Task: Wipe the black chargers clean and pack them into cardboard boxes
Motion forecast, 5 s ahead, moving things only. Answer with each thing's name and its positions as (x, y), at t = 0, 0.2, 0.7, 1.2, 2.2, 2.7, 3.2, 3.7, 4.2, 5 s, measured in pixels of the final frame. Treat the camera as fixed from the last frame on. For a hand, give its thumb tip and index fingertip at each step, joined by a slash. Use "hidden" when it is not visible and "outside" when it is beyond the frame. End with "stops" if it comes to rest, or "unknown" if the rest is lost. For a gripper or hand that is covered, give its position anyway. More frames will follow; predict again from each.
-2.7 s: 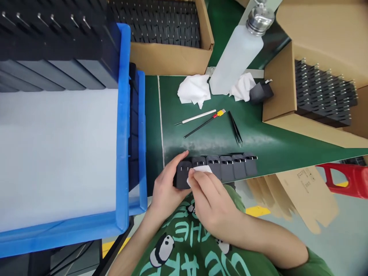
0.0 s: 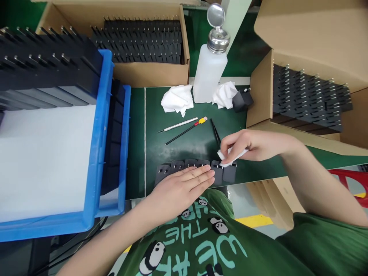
white wiping cloth: (231, 156) (257, 142) (251, 174) (180, 173) (148, 204) (185, 171) (259, 186) (143, 195) (156, 233) hidden
set of three black chargers: (175, 169) (176, 170) (177, 172) (177, 171) (178, 172) (176, 172) (180, 170) (172, 171) (159, 173) (237, 150)
left hand: (195, 186)/(215, 180) (199, 188)/(218, 181) (184, 191)/(168, 148) (183, 184)/(176, 155) (171, 177)/(164, 151) (177, 180)/(166, 151) (194, 180)/(191, 159) unknown
right hand: (232, 159)/(222, 167) (258, 143)/(249, 141) (250, 178)/(247, 165) (188, 190)/(173, 181) (161, 208)/(152, 208) (186, 185)/(175, 177) (263, 184)/(265, 180) (179, 191)/(161, 189) (189, 247)/(165, 234) (250, 154)/(251, 111)

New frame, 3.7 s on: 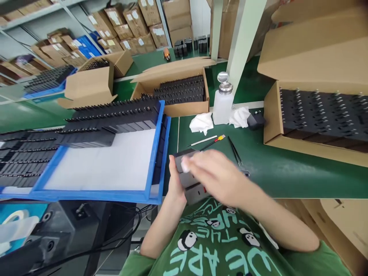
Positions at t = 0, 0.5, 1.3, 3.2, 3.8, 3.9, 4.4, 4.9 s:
white wiping cloth: (186, 163) (190, 186) hidden (245, 155) stops
set of three black chargers: (197, 172) (189, 168) (241, 153) hidden hidden hidden hidden hidden
set of three black chargers: (233, 179) (233, 179) (233, 179) (234, 178) (222, 166) (219, 165) (222, 169) (275, 181)
right hand: (201, 167)/(192, 168) (206, 197)/(193, 195) (251, 156)/(244, 127) outside (303, 174)/(317, 149) (297, 174)/(308, 149) (237, 182)/(236, 153) (264, 199)/(266, 150)

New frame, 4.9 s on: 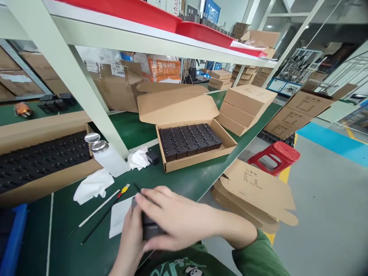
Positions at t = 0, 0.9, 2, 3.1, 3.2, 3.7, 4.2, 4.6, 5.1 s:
set of three black chargers: (148, 221) (162, 214) (189, 151) (195, 152) (194, 153) (182, 155) (183, 154) (184, 153) (178, 152)
right hand: (140, 250)/(134, 197) (179, 153)/(177, 146) (208, 149)/(207, 142) (203, 151)/(203, 151) (200, 152)/(201, 151) (193, 152)/(194, 150) (191, 156)/(192, 149) (179, 148)/(178, 139) (177, 148)/(180, 148)

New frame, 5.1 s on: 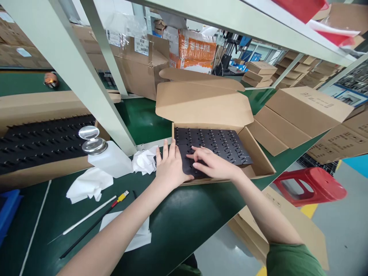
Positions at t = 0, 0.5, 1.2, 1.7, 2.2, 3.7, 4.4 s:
left hand: (191, 176)/(179, 146) (195, 178)/(194, 148) (194, 175)/(194, 151) (193, 173)/(191, 151) (193, 174)/(191, 151) (194, 174)/(193, 151) (190, 168)/(186, 151)
right hand: (194, 164)/(197, 165) (204, 154)/(203, 156) (262, 146)/(261, 150) (235, 145)/(233, 142) (224, 136)/(225, 132) (237, 131)/(239, 129) (210, 152)/(210, 145)

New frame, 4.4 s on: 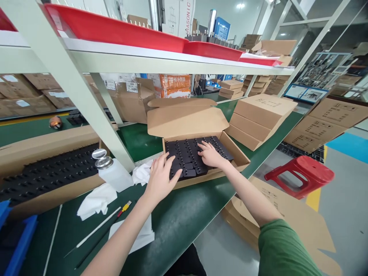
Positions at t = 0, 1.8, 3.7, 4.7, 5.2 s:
white wiping cloth: (135, 233) (135, 233) (135, 233) (152, 223) (185, 236)

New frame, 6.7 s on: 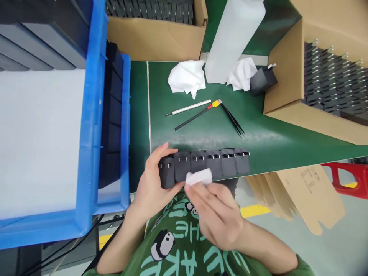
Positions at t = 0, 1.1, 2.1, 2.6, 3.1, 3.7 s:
white wiping cloth: (199, 178) hidden (215, 177) (213, 172) (258, 144) (258, 144)
set of black chargers: (182, 167) (187, 165) stops
left hand: (183, 176)/(166, 144) (202, 183)/(198, 149) (200, 175)/(198, 156) (199, 176)/(199, 156) (202, 176)/(199, 149) (204, 173)/(202, 153)

